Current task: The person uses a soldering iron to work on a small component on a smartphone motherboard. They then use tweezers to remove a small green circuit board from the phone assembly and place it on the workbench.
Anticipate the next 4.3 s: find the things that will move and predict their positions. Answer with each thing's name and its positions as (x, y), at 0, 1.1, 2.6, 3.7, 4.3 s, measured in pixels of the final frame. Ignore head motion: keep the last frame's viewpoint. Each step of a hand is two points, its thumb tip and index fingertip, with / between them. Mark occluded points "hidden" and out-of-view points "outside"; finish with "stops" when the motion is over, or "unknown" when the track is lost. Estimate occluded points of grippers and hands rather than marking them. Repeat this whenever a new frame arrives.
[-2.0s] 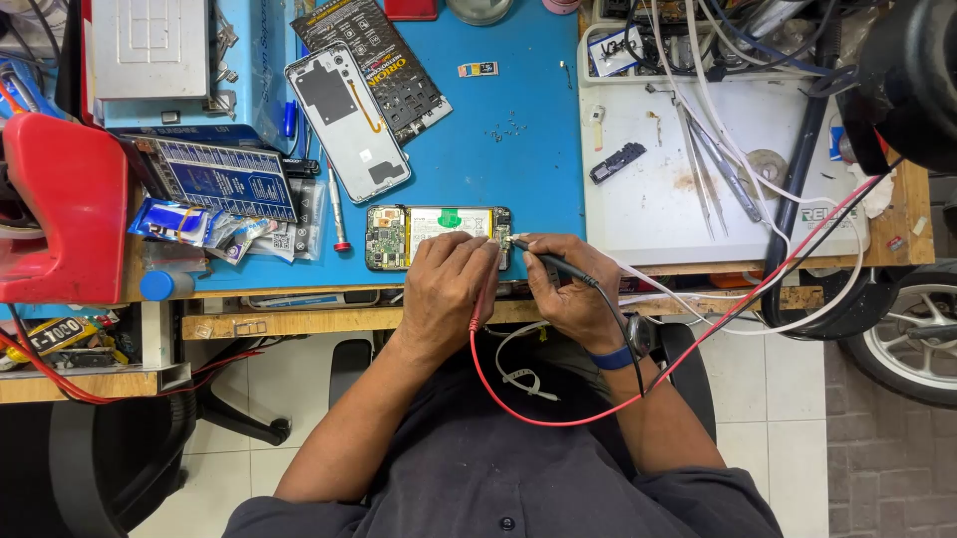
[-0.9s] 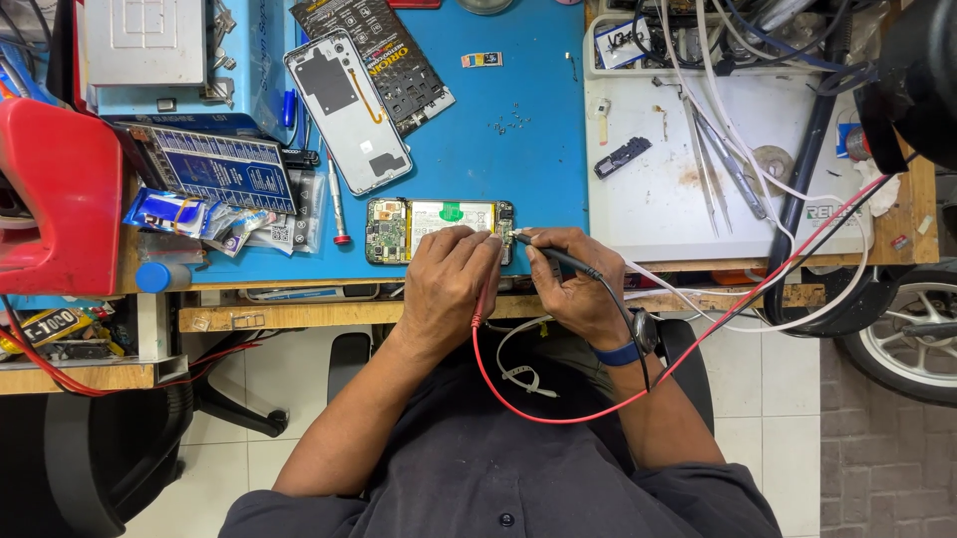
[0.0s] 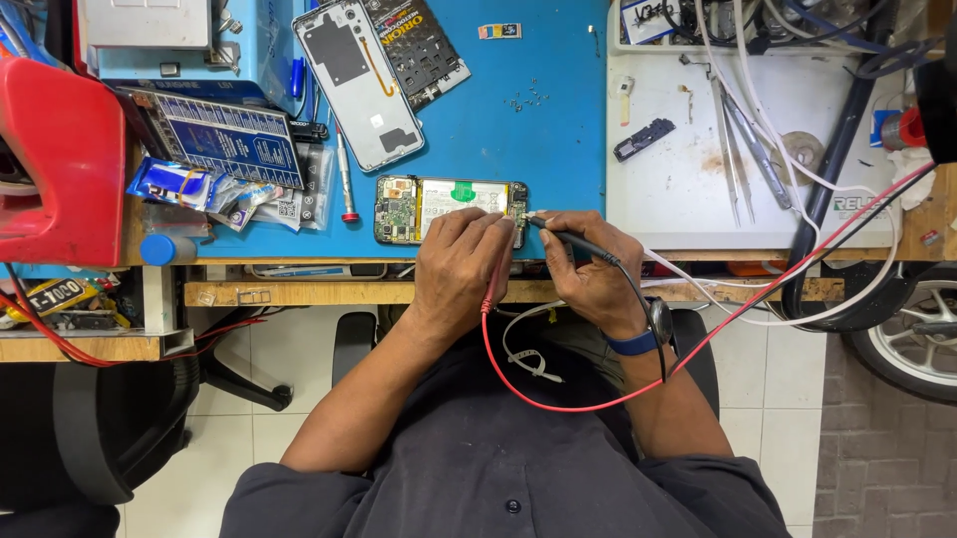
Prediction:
red multimeter probe: (493, 276) (510, 270) stops

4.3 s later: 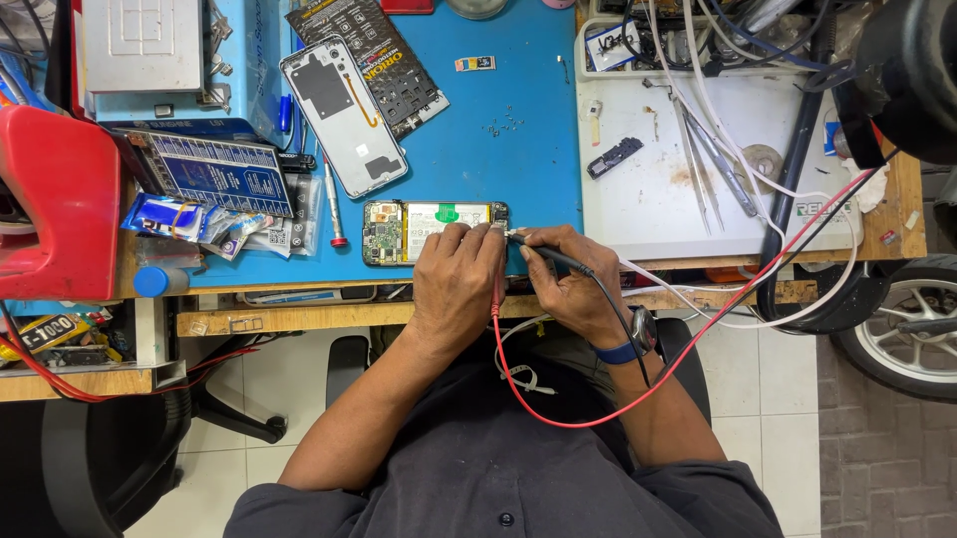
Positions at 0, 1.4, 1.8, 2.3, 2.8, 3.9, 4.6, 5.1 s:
red multimeter probe: (496, 281) (497, 281) (484, 288) (480, 278) (479, 278) (480, 281) (476, 285) (468, 284)
black multimeter probe: (556, 259) (556, 258) (591, 276) (551, 237) (548, 240) (546, 239) (555, 273) (554, 272)
right hand: (524, 243)/(527, 242) (524, 242)/(525, 241) (558, 238)/(542, 230) (526, 231)/(533, 225) (524, 231)/(531, 229) (525, 230)/(528, 232) (525, 254)/(520, 238) (523, 247)/(518, 240)

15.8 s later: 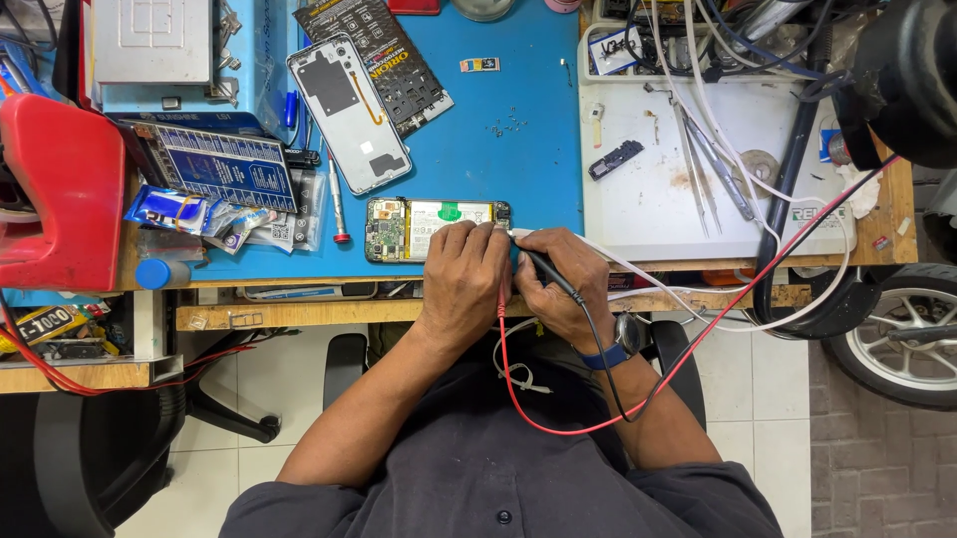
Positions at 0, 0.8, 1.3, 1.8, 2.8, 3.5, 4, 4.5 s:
red multimeter probe: (501, 281) (502, 285) (488, 279) (487, 285) (486, 282) (487, 282) (486, 285) (469, 287)
black multimeter probe: (550, 271) (550, 273) (554, 244) (558, 248) (561, 248) (552, 248) (587, 265) (553, 273)
right hand: (522, 248)/(516, 241) (525, 247)/(517, 240) (524, 238)/(528, 223) (531, 234)/(539, 232) (531, 232)/(542, 235) (526, 231)/(539, 239) (565, 239)/(551, 219) (521, 252)/(522, 240)

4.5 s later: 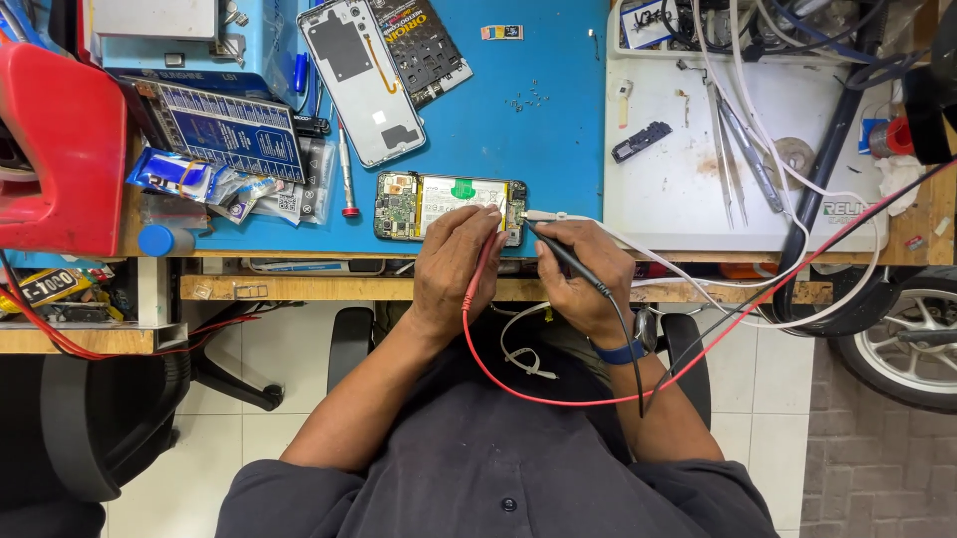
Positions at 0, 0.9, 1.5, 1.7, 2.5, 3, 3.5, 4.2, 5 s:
red multimeter probe: (480, 269) (502, 276) stops

